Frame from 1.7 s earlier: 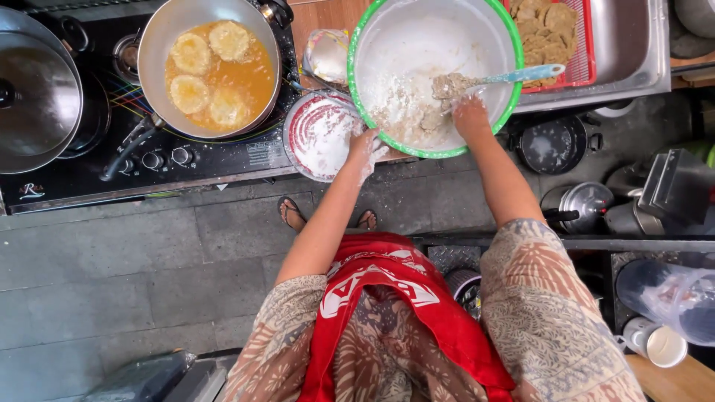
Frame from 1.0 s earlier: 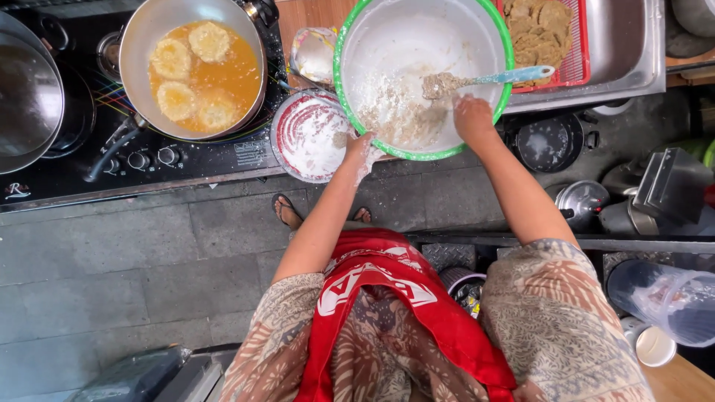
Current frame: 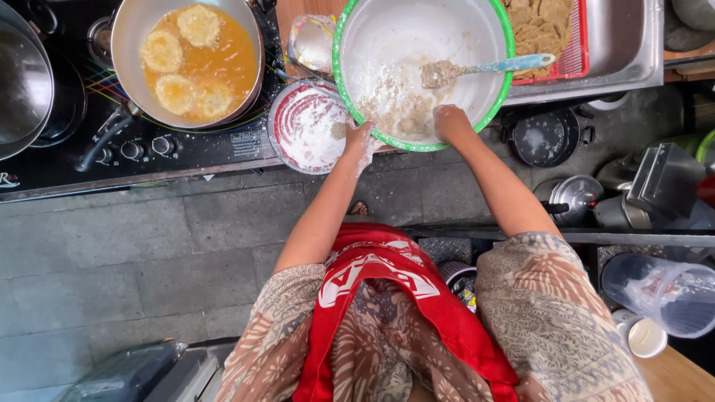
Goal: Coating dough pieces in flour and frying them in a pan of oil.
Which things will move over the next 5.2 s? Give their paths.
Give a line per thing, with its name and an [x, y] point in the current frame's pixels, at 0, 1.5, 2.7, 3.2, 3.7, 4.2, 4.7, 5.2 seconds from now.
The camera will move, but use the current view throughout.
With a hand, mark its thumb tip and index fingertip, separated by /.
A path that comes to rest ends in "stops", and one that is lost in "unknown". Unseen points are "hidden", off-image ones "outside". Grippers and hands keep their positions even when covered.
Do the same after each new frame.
metal spoon: [425, 123] [410, 111] [425, 113] [425, 113] [425, 113] [429, 110] [422, 117] [419, 85]
floured dough piece: [338, 131] [338, 131] [349, 132] [340, 130] [321, 127] [331, 119] [346, 107] [358, 109]
sticky beige dough lump: [411, 125] [388, 104] [401, 102] [401, 102] [401, 102] [401, 102] [401, 102] [395, 83]
left hand: [368, 122]/[346, 115] [356, 108]/[345, 110] [309, 139]/[304, 136] [310, 135]/[309, 134] [312, 111]/[329, 104] [318, 97]/[334, 95] [331, 92]/[347, 75] [345, 94]/[358, 79]
right hand: [436, 119]/[438, 120] [422, 124]/[422, 122] [330, 148]/[327, 142] [332, 143]/[330, 128] [311, 117]/[314, 109] [437, 110]/[445, 107] [438, 111]/[439, 112] [434, 98]/[432, 88]

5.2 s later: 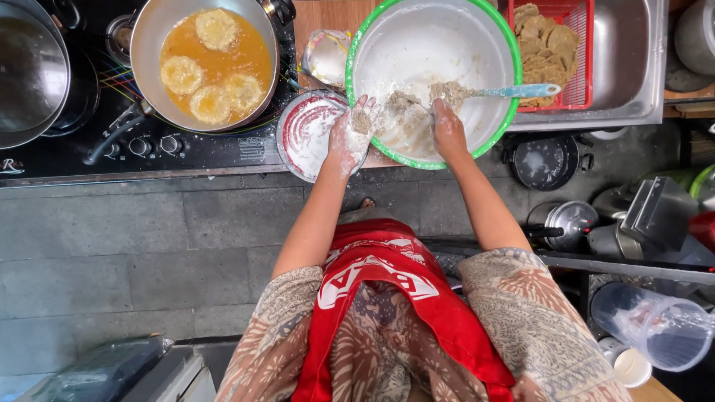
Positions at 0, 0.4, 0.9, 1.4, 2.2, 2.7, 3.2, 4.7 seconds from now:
metal spoon: [421, 107] [417, 108] [411, 111] [435, 111] [423, 106] [425, 108] [421, 112] [434, 137]
floured dough piece: [361, 123] [362, 119] [361, 119] [366, 116] [384, 107] [385, 105] [384, 105] [375, 113]
sticky beige dough lump: [399, 103] [399, 109] [396, 109] [412, 109] [403, 97] [398, 92] [390, 102] hidden
left hand: [349, 109]/[363, 95] [348, 103]/[362, 91] [348, 105]/[362, 92] [354, 99]/[365, 87] [367, 87]/[378, 77] [362, 84]/[379, 75] [373, 90]/[380, 75] [367, 88]/[384, 80]
right hand: [435, 120]/[434, 110] [428, 113]/[427, 113] [422, 116]/[420, 116] [448, 125]/[446, 122] [436, 122]/[441, 127] [433, 119]/[440, 122] [440, 129]/[442, 129] [370, 140]/[365, 106]

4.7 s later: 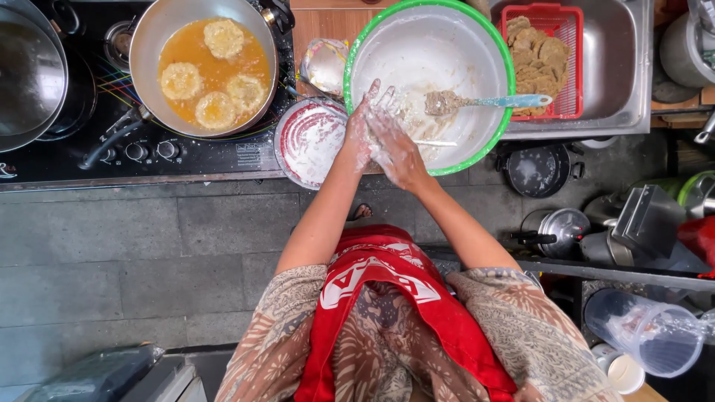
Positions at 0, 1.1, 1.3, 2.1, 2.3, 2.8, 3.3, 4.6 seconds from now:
floured dough piece: [377, 121] [378, 129] [380, 125] [394, 108] [386, 119] [385, 119] [381, 117] [396, 114]
left hand: [369, 96]/[385, 88] [354, 98]/[371, 90] [373, 95]/[392, 88] [376, 91]/[399, 88] [375, 80]/[398, 82] [378, 78]/[400, 72] [364, 86]/[386, 73] [344, 85]/[370, 75]
right hand: [373, 148]/[368, 114] [374, 146]/[377, 117] [392, 111]/[391, 100] [383, 119]/[404, 81] [375, 134]/[378, 85] [367, 151]/[367, 114] [374, 145]/[383, 104] [440, 92]/[401, 96]

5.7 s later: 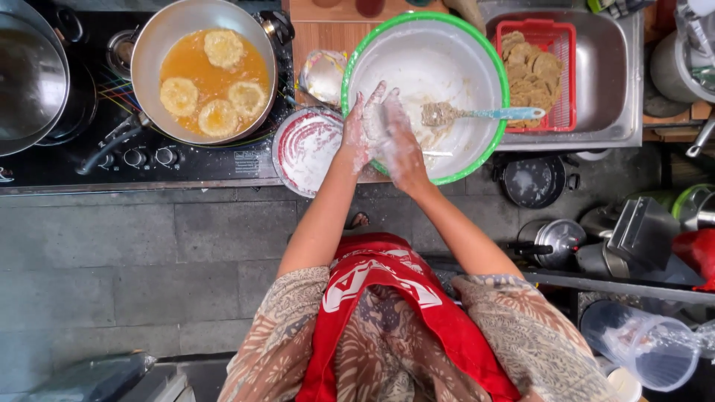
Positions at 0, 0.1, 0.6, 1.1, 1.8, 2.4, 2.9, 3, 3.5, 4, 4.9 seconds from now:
left hand: [359, 91]/[382, 82] [368, 82]/[378, 69] [360, 87]/[390, 73] [360, 86]/[385, 69] [341, 83]/[379, 68] [355, 84]/[382, 74] [420, 106]/[398, 64] [421, 113]/[406, 65] [352, 85]/[393, 78] [347, 88]/[390, 82] [345, 72]/[336, 81]
right hand: [375, 138]/[381, 108] [414, 115]/[402, 97] [397, 121]/[390, 94] [359, 150]/[370, 104] [371, 145]/[384, 100] [366, 150]/[373, 116] [426, 111]/[397, 102] [432, 112]/[398, 108] [424, 87]/[382, 101] [361, 152]/[373, 104] [402, 99]/[392, 94]

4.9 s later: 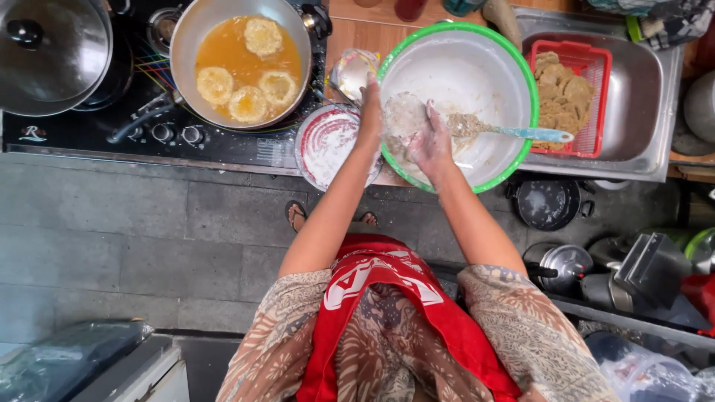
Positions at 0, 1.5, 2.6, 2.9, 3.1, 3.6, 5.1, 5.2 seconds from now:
metal spoon: [460, 165] [460, 165] [432, 161] [435, 163] [437, 165] [437, 144] [409, 150] [416, 145]
floured dough piece: [403, 115] [309, 67] [302, 64] stops
small beige dough ball: hidden hidden [411, 143] [412, 146] [414, 145] [423, 137] [394, 130] [399, 127]
left hand: [374, 74]/[363, 83] [209, 88]/[227, 74] [380, 134]/[362, 114] [388, 151]/[368, 125] [391, 154]/[370, 129] [393, 150]/[373, 134] [392, 151]/[371, 131] [382, 148]/[359, 129]
right hand: [427, 107]/[417, 102] [317, 58]/[319, 59] [447, 169]/[450, 164] [445, 157]/[447, 155] [446, 164]/[445, 161] [449, 152]/[451, 132] [419, 163]/[420, 155] [427, 160]/[425, 152]

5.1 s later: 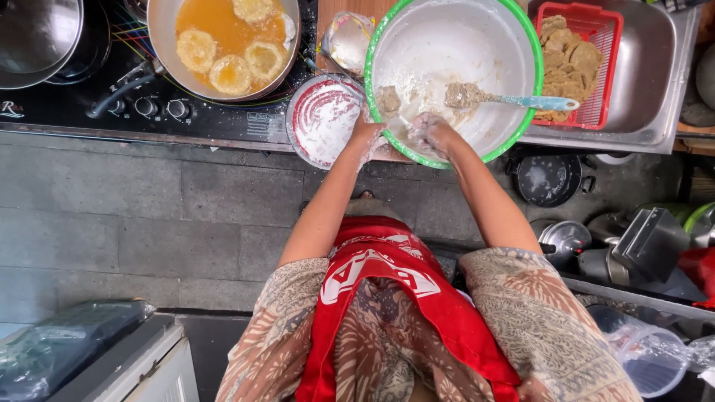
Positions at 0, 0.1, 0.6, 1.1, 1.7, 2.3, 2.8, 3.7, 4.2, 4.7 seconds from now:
red flour-dusted plate: [331, 122] [331, 122] [334, 118] [331, 121] [334, 120] [337, 119] [332, 118] [338, 125] [344, 125] [345, 124]
metal spoon: [403, 121] [411, 116] hidden hidden hidden hidden hidden hidden [464, 130] [464, 130]
small beige dough ball: [388, 99] [393, 96] [334, 123] [332, 130] [329, 130] [336, 127] [335, 122] [338, 135] stops
left hand: [388, 124]/[366, 103] [377, 120]/[353, 101] [305, 131]/[300, 120] [312, 145]/[314, 130] [313, 144]/[316, 129] [312, 142]/[315, 128] [310, 144]/[311, 130] [314, 139]/[312, 131] [314, 133]/[310, 130] [317, 131]/[311, 130]
right hand: [415, 135]/[416, 126] [423, 132]/[421, 123] [374, 151]/[367, 131] [369, 151]/[362, 139] [368, 153]/[363, 143] [367, 151]/[370, 149] [369, 144]/[370, 140] [407, 67]/[401, 56] [358, 57]/[362, 54] [365, 35]/[367, 43]

